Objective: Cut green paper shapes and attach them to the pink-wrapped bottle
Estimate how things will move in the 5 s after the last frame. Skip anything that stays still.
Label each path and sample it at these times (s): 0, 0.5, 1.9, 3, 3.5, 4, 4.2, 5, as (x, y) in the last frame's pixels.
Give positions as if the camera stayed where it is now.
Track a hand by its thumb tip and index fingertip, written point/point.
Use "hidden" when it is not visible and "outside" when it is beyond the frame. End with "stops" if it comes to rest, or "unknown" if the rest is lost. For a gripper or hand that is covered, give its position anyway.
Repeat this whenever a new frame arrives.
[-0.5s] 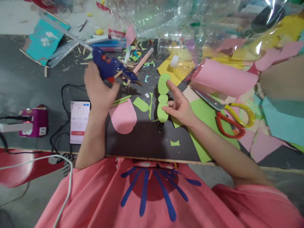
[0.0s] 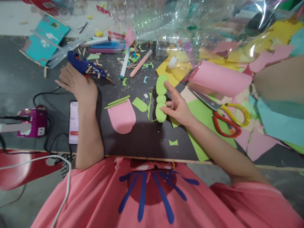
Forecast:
blue hot glue gun: (86, 67) (90, 73) stops
green three-lobed paper cutout: (161, 99) (162, 99) (151, 95) (153, 96) (154, 98) (151, 94) (155, 89) (154, 86)
pink-wrapped clear plastic bottle: (210, 76) (210, 76) (199, 75) (194, 99) (193, 99) (193, 99) (195, 96) (195, 95)
left hand: (93, 84)/(70, 64) (152, 94)/(149, 72) (150, 104)/(151, 84) (151, 107)/(155, 86) (150, 109)/(158, 89) (146, 100)/(150, 86) (147, 98)/(154, 87) (149, 100)/(155, 86)
right hand: (160, 107)/(162, 79) (159, 107)/(163, 80) (192, 85)/(192, 64) (186, 108)/(184, 98) unknown

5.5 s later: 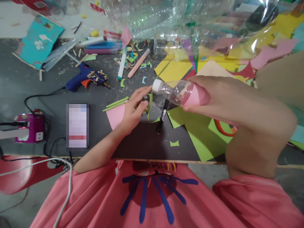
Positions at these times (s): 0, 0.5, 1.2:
left hand: (147, 102)/(153, 89) (140, 95)/(147, 90) (153, 106)/(157, 90)
right hand: (188, 106)/(187, 90) (189, 107)/(186, 99) (195, 107)/(192, 95)

